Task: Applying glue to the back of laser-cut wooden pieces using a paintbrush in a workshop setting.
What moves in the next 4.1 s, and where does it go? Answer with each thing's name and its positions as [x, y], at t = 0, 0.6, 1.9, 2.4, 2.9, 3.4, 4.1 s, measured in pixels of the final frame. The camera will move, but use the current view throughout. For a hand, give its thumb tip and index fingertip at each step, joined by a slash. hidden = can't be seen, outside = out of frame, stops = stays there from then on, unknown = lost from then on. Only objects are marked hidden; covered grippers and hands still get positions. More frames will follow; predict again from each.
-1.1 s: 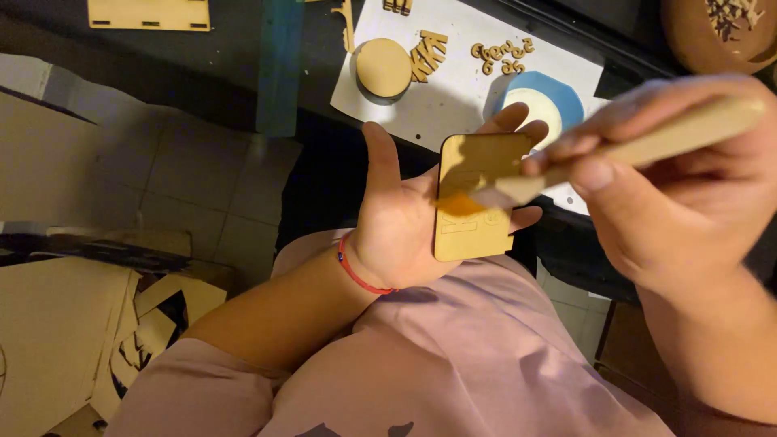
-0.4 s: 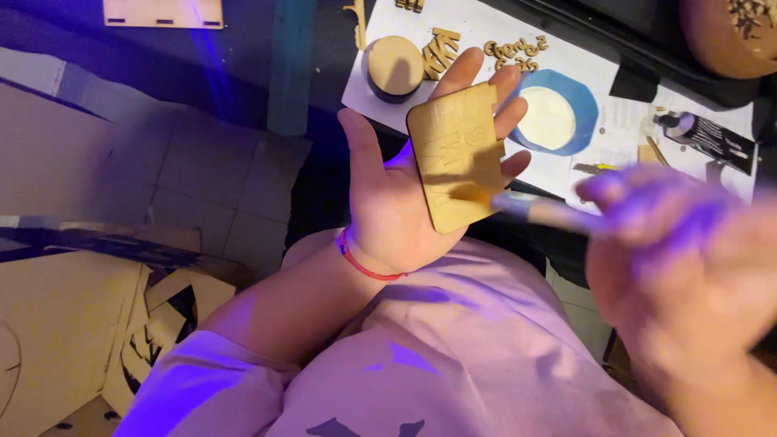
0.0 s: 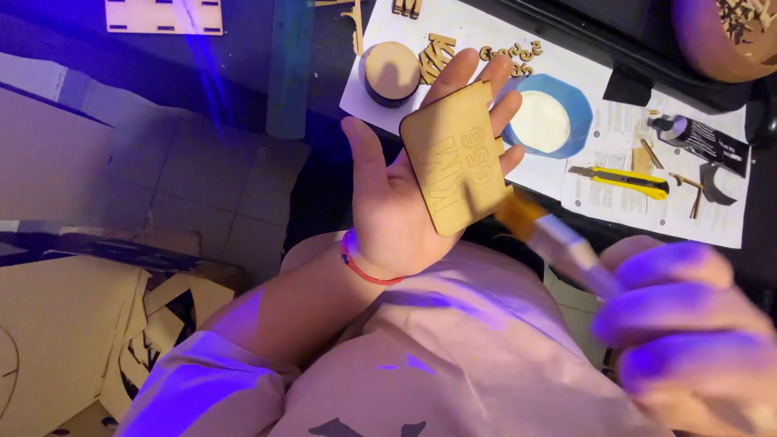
engraved wooden panel with tabs: [454, 159] [463, 177] [455, 189] [458, 213] [476, 225] [477, 228] [485, 229]
flat paintbrush with wooden handle: [603, 284] [526, 301] [652, 296] [683, 298] [681, 181] [604, 115] [611, 119]
left hand: [342, 122]/[468, 55] [335, 131]/[463, 59] [330, 116]/[460, 57] [345, 130]/[484, 87] [375, 122]/[507, 83] [379, 117]/[504, 83] [398, 130]/[522, 94]
right hand: [655, 392]/[624, 378] [577, 349]/[514, 329] [717, 367]/[707, 348] outside/[767, 329] [687, 195]/[682, 151] [585, 108]/[577, 121] [590, 123]/[589, 155]

